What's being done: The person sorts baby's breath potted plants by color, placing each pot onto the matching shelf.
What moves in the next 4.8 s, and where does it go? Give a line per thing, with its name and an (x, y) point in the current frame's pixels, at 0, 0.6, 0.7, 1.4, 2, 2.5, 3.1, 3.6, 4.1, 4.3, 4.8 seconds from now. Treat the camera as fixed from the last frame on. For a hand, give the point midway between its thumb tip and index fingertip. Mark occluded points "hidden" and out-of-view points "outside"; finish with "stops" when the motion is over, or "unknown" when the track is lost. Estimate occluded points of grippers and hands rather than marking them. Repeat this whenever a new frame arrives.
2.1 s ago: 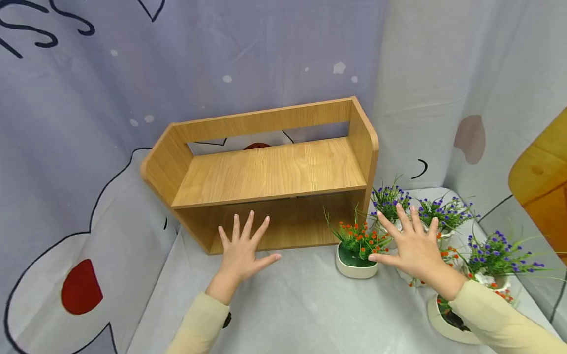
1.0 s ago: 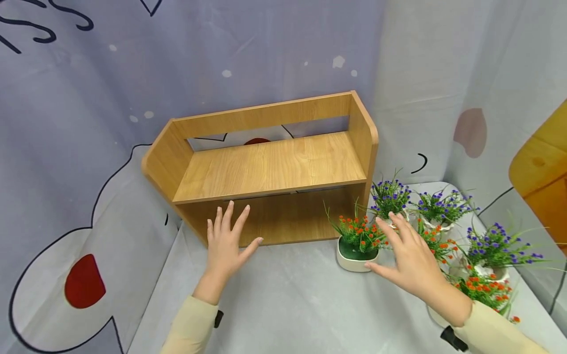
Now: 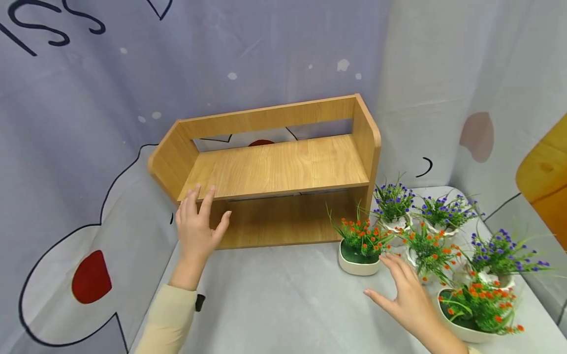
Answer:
orange flowers in smooth oval cream pot: (360, 254) (360, 254) (360, 254) (360, 254) (360, 253) (360, 253) (361, 256) (359, 262) (354, 260) (354, 253) (351, 233)
left hand: (220, 198) (196, 184) (192, 180) (173, 167) (159, 164) stops
right hand: (368, 272) (371, 271) (373, 269) (372, 260) (368, 252) (365, 256) (367, 255) (364, 261) (360, 261) (361, 257) (360, 236)

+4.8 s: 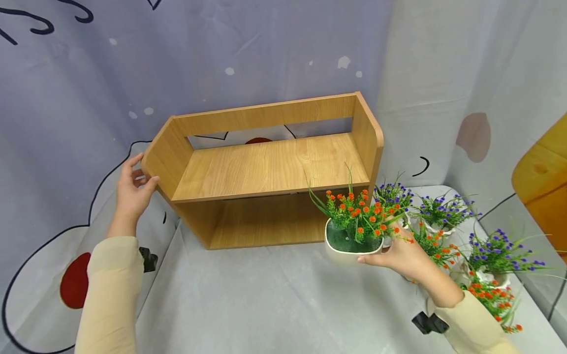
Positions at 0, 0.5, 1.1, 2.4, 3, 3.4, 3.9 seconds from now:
orange flowers in smooth oval cream pot: (354, 235) (342, 218) (322, 192) (299, 166) (290, 162) (277, 162) (261, 162)
right hand: (361, 237) (348, 219) (329, 192) (308, 167) (298, 164) (285, 163) (270, 163)

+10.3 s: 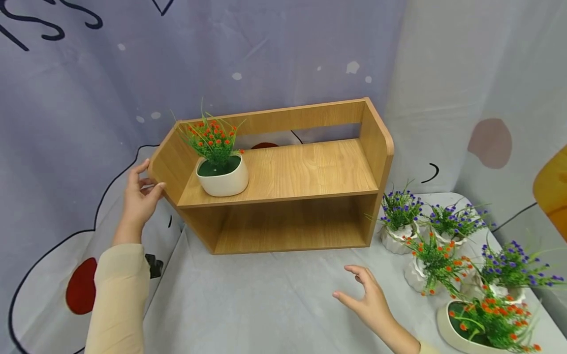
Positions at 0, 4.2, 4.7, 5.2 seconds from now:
orange flowers in smooth oval cream pot: (478, 326) hidden (478, 324) (478, 310)

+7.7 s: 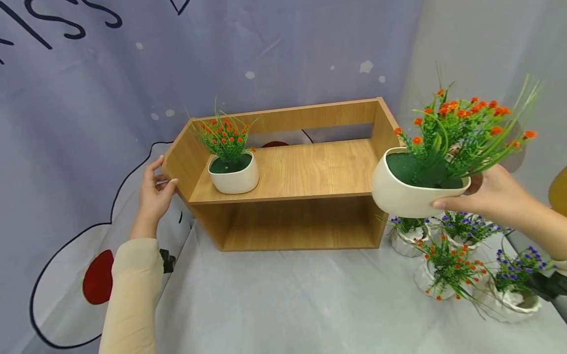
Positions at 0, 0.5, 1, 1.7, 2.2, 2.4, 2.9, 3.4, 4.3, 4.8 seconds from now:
orange flowers in smooth oval cream pot: (426, 171) (381, 165) (355, 165) (336, 164) (328, 166) (324, 169) (320, 167) (316, 163) (311, 156) (306, 154)
right hand: (427, 177) (385, 169) (363, 168) (344, 168) (335, 169) (332, 171) (328, 169) (324, 166) (317, 160) (312, 159)

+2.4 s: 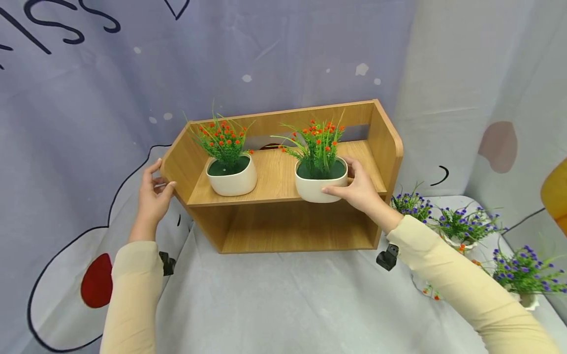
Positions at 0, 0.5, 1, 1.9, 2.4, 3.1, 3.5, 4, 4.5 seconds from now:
orange flowers in smooth oval cream pot: (321, 170) (318, 168) (313, 164) (308, 158) (304, 156) (292, 156) (288, 156) (283, 156) (279, 156)
right hand: (329, 172) (325, 170) (321, 167) (315, 161) (309, 160) (298, 160) (294, 160) (289, 160) (285, 160)

